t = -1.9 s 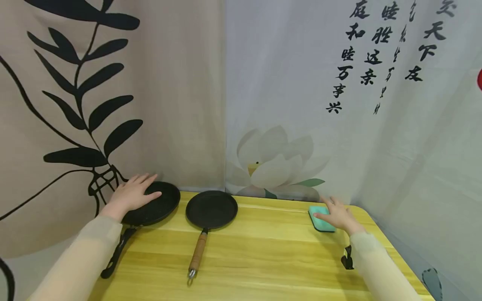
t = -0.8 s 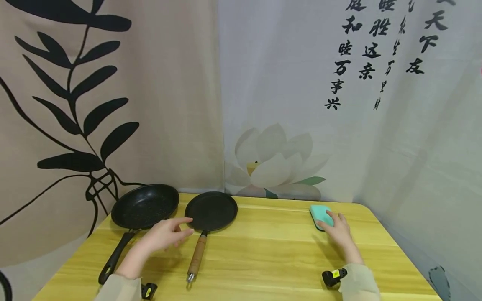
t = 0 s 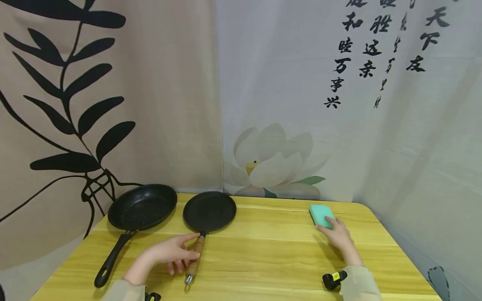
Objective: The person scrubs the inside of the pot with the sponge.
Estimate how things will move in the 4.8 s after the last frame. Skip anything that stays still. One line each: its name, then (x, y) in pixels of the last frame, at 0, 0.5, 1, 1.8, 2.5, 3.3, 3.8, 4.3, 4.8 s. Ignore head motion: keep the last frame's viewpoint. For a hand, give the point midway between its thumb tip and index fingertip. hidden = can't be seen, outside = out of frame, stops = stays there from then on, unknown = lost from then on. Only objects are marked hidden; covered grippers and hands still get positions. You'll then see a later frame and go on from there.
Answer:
small black pan with wooden handle: (209, 213) (210, 214) (211, 214) (228, 216) (244, 217) stops
turquoise sponge: (322, 216) (323, 219) (325, 221) (326, 219) (319, 209) (289, 204) (276, 212) (267, 217) (262, 220)
left hand: (196, 242) (198, 245) (203, 245) (223, 250) (240, 252) stops
right hand: (317, 221) (319, 223) (323, 225) (323, 222) (318, 214) (288, 208) (274, 215) (266, 219) (261, 222)

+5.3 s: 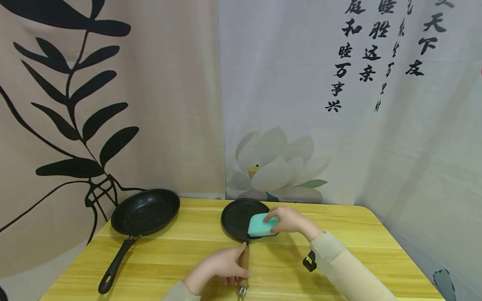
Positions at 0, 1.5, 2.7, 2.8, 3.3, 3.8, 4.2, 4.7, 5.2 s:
turquoise sponge: (263, 225) (250, 227) (239, 222) (238, 222) (236, 219) (236, 216) (235, 214) (236, 212) (237, 210)
right hand: (263, 227) (249, 230) (235, 227) (234, 227) (231, 224) (231, 221) (231, 217) (231, 214) (233, 213)

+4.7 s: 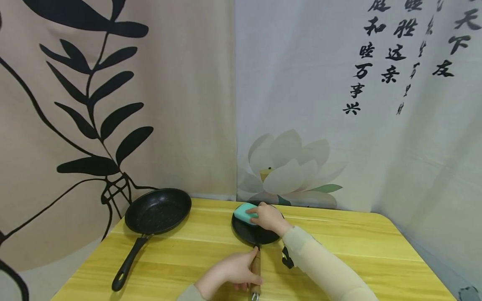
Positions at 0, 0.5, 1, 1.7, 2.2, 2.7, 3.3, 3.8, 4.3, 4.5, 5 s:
turquoise sponge: (248, 214) (249, 212) (250, 212) (250, 213) (250, 214) (253, 212) (260, 212) (264, 213) (265, 215) stops
right hand: (243, 217) (244, 215) (245, 214) (246, 218) (244, 216) (246, 215) (254, 214) (258, 215) (259, 218) stops

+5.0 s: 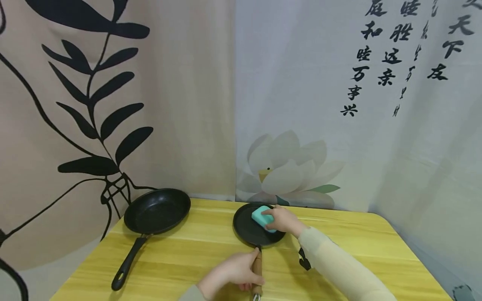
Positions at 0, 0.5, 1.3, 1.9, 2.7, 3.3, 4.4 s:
turquoise sponge: (264, 218) (265, 221) (264, 225) (263, 227) (256, 229) (252, 229) (249, 225)
right hand: (258, 221) (259, 224) (259, 230) (257, 231) (251, 233) (247, 234) (243, 229)

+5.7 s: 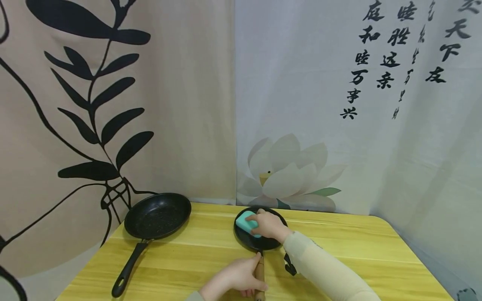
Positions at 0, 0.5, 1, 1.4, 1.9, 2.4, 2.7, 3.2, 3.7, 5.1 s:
turquoise sponge: (249, 223) (249, 221) (251, 219) (255, 218) (260, 217) (264, 218) (266, 221) (266, 225) (265, 230) (252, 233)
right hand: (243, 227) (244, 224) (246, 221) (249, 220) (254, 219) (259, 220) (260, 223) (261, 229) (260, 234) (248, 237)

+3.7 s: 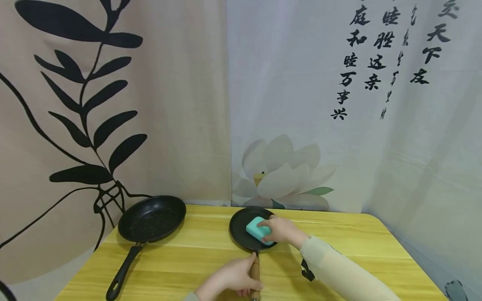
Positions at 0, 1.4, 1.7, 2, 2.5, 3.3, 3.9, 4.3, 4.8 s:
turquoise sponge: (260, 230) (247, 233) (245, 231) (244, 228) (244, 224) (246, 221) (251, 221) (255, 223) (259, 227)
right hand: (255, 234) (243, 237) (241, 235) (240, 232) (239, 228) (240, 223) (245, 223) (250, 226) (254, 230)

